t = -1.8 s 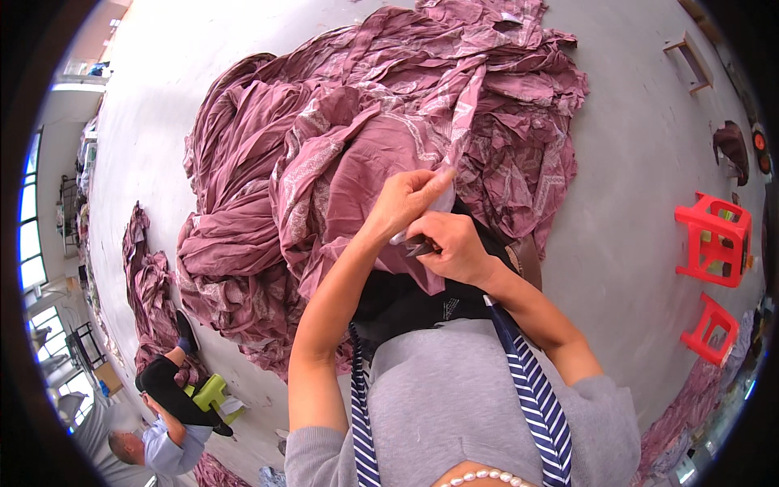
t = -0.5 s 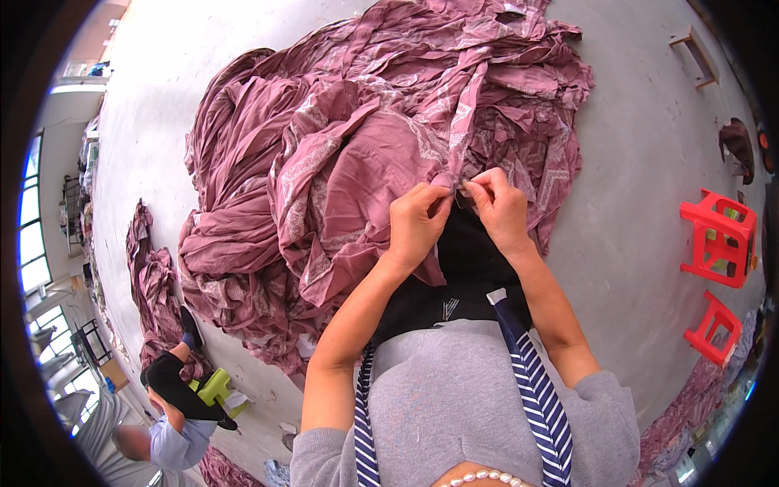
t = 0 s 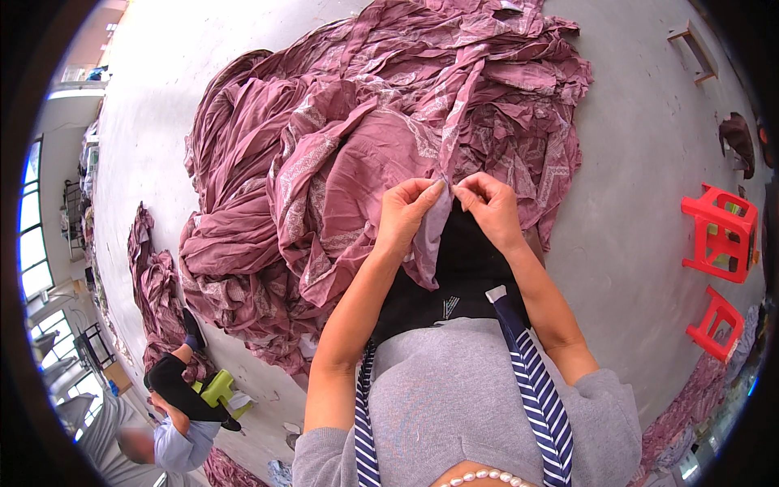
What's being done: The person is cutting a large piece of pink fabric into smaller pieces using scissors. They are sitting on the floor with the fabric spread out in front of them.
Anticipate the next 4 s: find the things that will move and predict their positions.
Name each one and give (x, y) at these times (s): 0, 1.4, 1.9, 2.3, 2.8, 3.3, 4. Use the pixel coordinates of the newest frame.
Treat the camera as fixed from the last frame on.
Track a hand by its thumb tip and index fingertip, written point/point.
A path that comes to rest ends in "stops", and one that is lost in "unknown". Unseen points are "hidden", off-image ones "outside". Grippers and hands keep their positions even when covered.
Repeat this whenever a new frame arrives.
small thread snips: (466, 198) (446, 249) (462, 295) (444, 323) (428, 269) (463, 209) (473, 211)
pink patterned fabric sheet: (371, 183) (364, 189) (373, 200) (365, 214) (366, 216) (359, 208) (368, 207)
left hand: (438, 184)/(441, 187) (420, 168)/(424, 169) (441, 226)/(445, 207) (407, 304)/(399, 297) (346, 181)/(332, 162) (369, 217)/(363, 202) (416, 271)/(400, 240)
right hand: (458, 188)/(460, 187) (428, 259)/(445, 242) (442, 305)/(437, 304) (431, 339)/(428, 332) (408, 279)/(410, 275) (457, 182)/(434, 197) (445, 226)/(444, 218)

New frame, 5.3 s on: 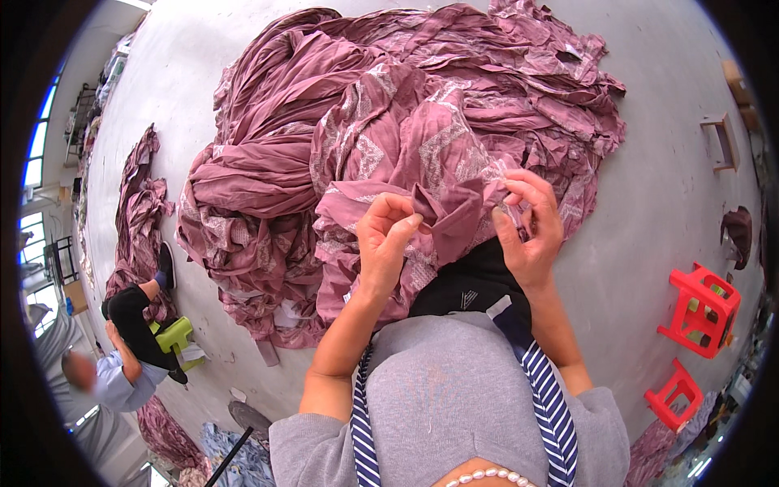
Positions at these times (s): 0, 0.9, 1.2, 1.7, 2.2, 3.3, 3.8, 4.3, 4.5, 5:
small thread snips: (516, 219) (447, 261) (457, 222) (463, 217) (463, 220) (491, 227) (471, 252) (514, 183) (508, 190) (484, 229)
left hand: (413, 217)/(412, 211) (408, 220)/(394, 219) (403, 223)/(392, 225) (419, 231)/(403, 232) (419, 221)/(408, 204) (424, 222)/(406, 213) (435, 226)/(414, 218) (436, 233)/(411, 225) (435, 231)/(410, 223) (437, 234)/(418, 227)
right hand: (493, 210)/(504, 187) (442, 249)/(446, 231) (449, 229)/(460, 214) (453, 220)/(461, 206) (457, 228)/(463, 211) (484, 232)/(477, 218) (462, 245)/(452, 207) (479, 179)/(486, 181) (492, 193)/(498, 183) (475, 241)/(492, 224)

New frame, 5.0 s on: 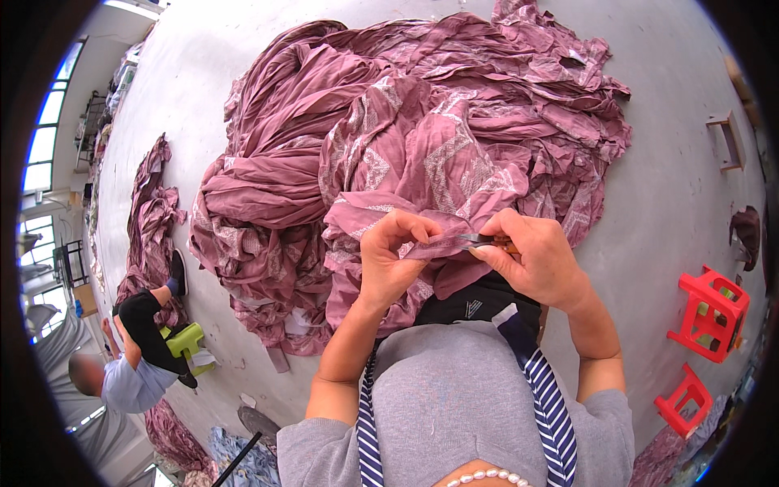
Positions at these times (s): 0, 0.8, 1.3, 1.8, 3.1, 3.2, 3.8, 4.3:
small thread snips: (484, 240) (476, 242) (468, 239) hidden (511, 175) (510, 173) (492, 210) (485, 214)
pink patterned fabric sheet: (414, 189) (412, 189) (411, 188) (410, 206) (393, 195) (395, 195) (381, 191) (364, 202)
left hand: (440, 245)/(421, 239) (438, 243)/(412, 237) (445, 249)/(422, 241) (181, 252)/(175, 258) (276, 253)/(276, 245) (274, 236)/(272, 227) (395, 206)/(398, 200) (429, 224)/(441, 191)
right hand: (476, 252)/(492, 235) (471, 252)/(486, 233) (461, 245)/(477, 228) (575, 174)/(572, 173) (494, 172)/(490, 171) (494, 171)/(490, 170) (473, 210)/(476, 199) (461, 225)/(460, 181)

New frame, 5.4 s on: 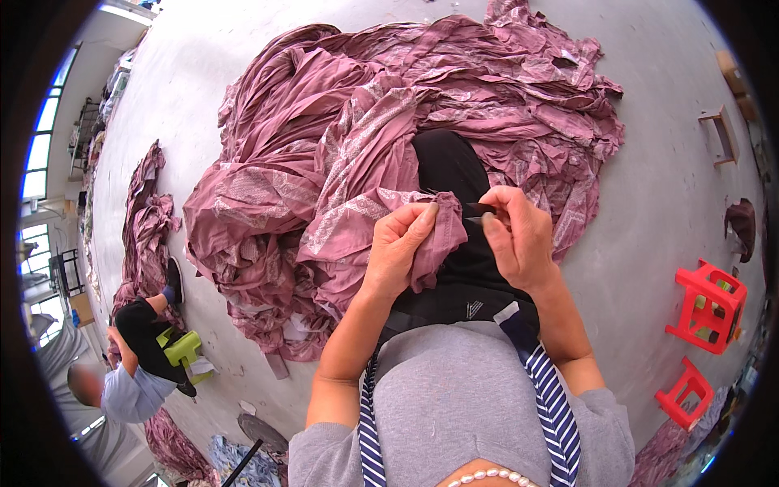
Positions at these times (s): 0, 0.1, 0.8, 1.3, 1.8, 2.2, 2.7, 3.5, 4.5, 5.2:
small thread snips: (482, 213) (477, 209) (492, 193) (472, 228) (501, 203) (507, 204) (507, 212) (489, 220) (458, 214) (448, 241)
pink patterned fabric sheet: (365, 207) (368, 205) (371, 203) (367, 209) (368, 210) (371, 210) (374, 205) (385, 188) (390, 182) (492, 180)
left hand: (428, 210)/(444, 211) (428, 209)/(445, 209) (426, 213)/(441, 212) (422, 211)/(438, 212) (402, 206)/(415, 193) (429, 213)/(444, 223) (442, 227)/(446, 221) (419, 227)/(407, 223) (401, 227)/(386, 222) (331, 228)/(325, 213)
right hand: (479, 216)/(490, 198) (472, 216)/(484, 200) (488, 202)/(490, 179) (462, 225)/(473, 213) (483, 207)/(477, 218) (487, 201)/(485, 216) (484, 206)/(485, 210) (460, 215)/(459, 211) (459, 212)/(461, 209) (451, 241)/(449, 248)

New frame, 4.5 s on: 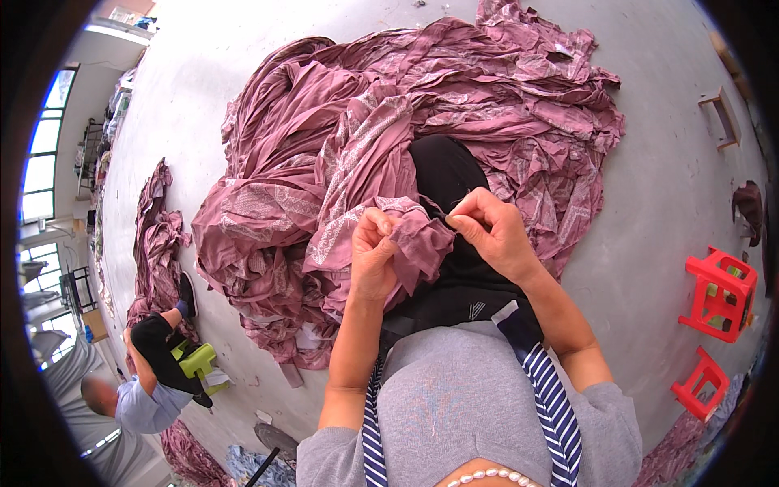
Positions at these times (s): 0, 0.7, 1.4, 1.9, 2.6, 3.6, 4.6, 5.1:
small thread snips: (453, 219) (448, 246) (467, 236) (428, 229) (485, 196) hidden (175, 332) (282, 251)
pink patterned fabric sheet: (365, 201) (375, 214) (370, 221) (363, 221) (357, 191) (294, 197) (248, 224) (248, 224)
pink patterned fabric sheet: hidden (552, 218) (552, 218) (552, 218) (552, 218) (535, 237) (186, 319) (328, 232)
left hand: (397, 236)/(383, 232) (331, 240)/(325, 226) (309, 244)/(306, 231) (309, 196)/(311, 183) (360, 226)/(333, 187) (258, 272)/(239, 254) (287, 276)/(266, 254) (309, 265)/(280, 236)
right hand: (453, 218)/(456, 215) (451, 246)/(449, 253) (466, 220)/(458, 221) (408, 235)/(411, 228) (469, 189)/(466, 194) (535, 236)/(547, 235) (171, 379)/(164, 359) (330, 234)/(327, 225)

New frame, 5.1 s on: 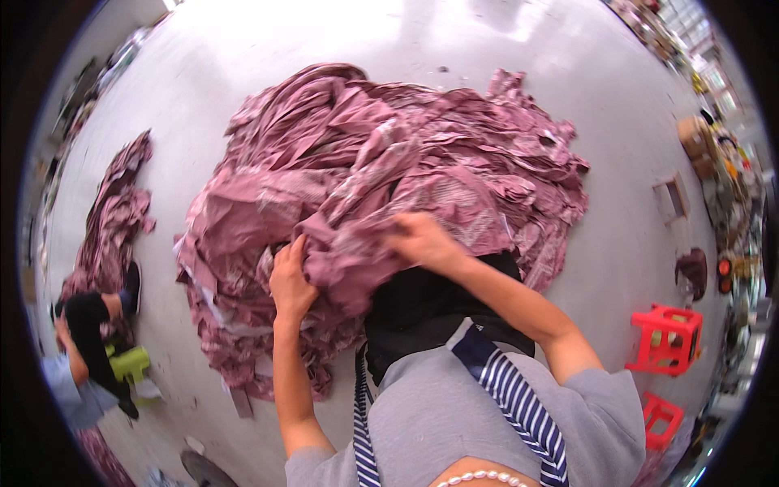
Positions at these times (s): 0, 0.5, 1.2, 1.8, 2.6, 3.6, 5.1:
small thread snips: (403, 224) (446, 208) (448, 188) (434, 230) (437, 226) (433, 240) (418, 256)
pink patterned fabric sheet: (402, 231) (396, 242) (413, 228) (417, 217) stops
left hand: (320, 275)/(300, 237) (397, 266)/(387, 258) (347, 222)/(349, 219) (357, 221)/(348, 211) (380, 225)/(377, 229) (386, 260)/(380, 252) (380, 264)/(381, 265)
right hand: (382, 240)/(374, 232) (423, 217)/(427, 234) (424, 191)/(427, 190) (413, 238)/(415, 245) (431, 233)/(434, 218) (430, 242)/(426, 226) (418, 260)/(422, 250)

